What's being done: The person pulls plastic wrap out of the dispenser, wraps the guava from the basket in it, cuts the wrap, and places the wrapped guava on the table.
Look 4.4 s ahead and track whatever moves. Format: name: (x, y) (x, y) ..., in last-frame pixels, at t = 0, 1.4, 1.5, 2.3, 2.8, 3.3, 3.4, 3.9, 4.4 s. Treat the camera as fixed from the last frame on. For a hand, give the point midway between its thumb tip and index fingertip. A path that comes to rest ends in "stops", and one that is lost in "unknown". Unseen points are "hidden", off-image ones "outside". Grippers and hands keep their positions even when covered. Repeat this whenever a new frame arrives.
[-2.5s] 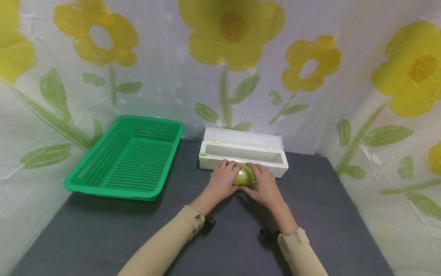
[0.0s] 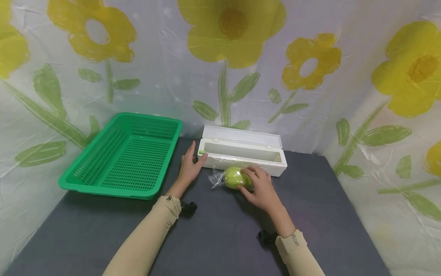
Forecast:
green guava: (237, 178) (228, 182) stops
clear plastic wrap sheet: (235, 176) (223, 180) stops
right hand: (235, 178) (212, 155) (210, 152) (200, 148) (197, 151) (199, 153) (199, 153) (203, 153) (209, 153)

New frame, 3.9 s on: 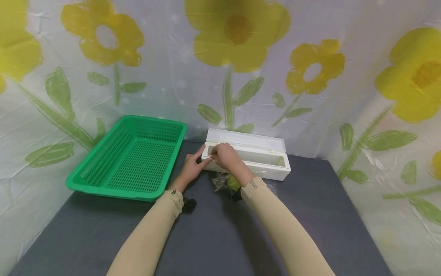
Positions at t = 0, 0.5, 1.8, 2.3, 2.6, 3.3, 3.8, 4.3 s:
right hand: (207, 155) (213, 156) (241, 161) (249, 162) (255, 163) (265, 165) (277, 167) (282, 167)

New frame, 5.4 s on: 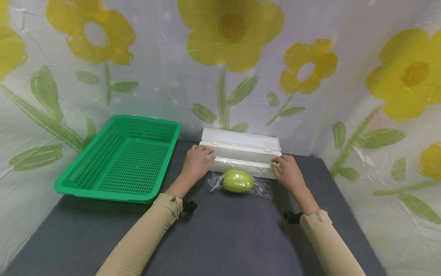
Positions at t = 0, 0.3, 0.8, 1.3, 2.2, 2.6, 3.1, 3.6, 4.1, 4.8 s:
green guava: (238, 181) (238, 181) (238, 181) (238, 184) (238, 193) (238, 194) (238, 198) (238, 202) (238, 202) (237, 207)
clear plastic wrap sheet: (240, 179) (240, 180) (240, 180) (240, 180) (240, 189) (241, 191) (243, 196) (245, 200) (245, 202) (241, 208)
left hand: (210, 153) (210, 157) (209, 159) (210, 161) (210, 170) (209, 177) (207, 189) (207, 199) (205, 210) (203, 209)
right hand: (269, 163) (266, 166) (266, 168) (267, 167) (271, 178) (272, 187) (274, 199) (273, 205) (273, 217) (261, 221)

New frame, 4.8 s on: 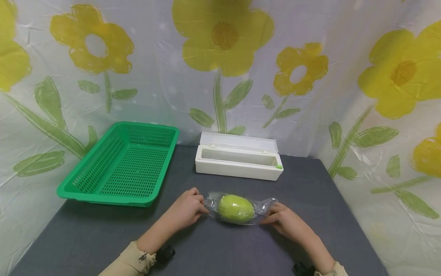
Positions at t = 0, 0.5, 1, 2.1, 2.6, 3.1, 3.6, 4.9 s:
green guava: (236, 209) (235, 208) (235, 206) (233, 207) (234, 205) (234, 207) (238, 208) (237, 198)
clear plastic wrap sheet: (239, 209) (238, 208) (238, 206) (234, 205) (235, 205) (235, 206) (238, 208) (238, 198)
left hand: (202, 211) (206, 213) (205, 213) (227, 207) (223, 206) (220, 203) (233, 206) (226, 196)
right hand: (259, 221) (253, 217) (255, 218) (225, 208) (228, 208) (231, 209) (233, 207) (234, 203)

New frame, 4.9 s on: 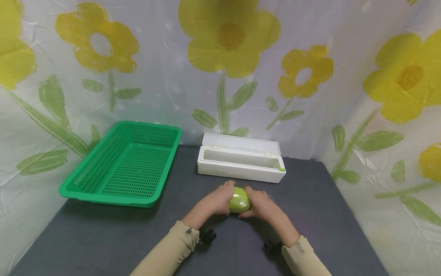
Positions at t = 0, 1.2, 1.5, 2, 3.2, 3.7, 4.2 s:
green guava: (238, 200) (237, 199) (235, 200) (232, 201) (229, 202) stops
clear plastic wrap sheet: (240, 200) (246, 209) (244, 214) (233, 214) stops
left hand: (228, 198) (228, 195) (228, 193) (221, 191) (221, 192) (225, 193) (225, 194)
right hand: (236, 205) (238, 191) (238, 193) (238, 197) (227, 195) (231, 196) (231, 196)

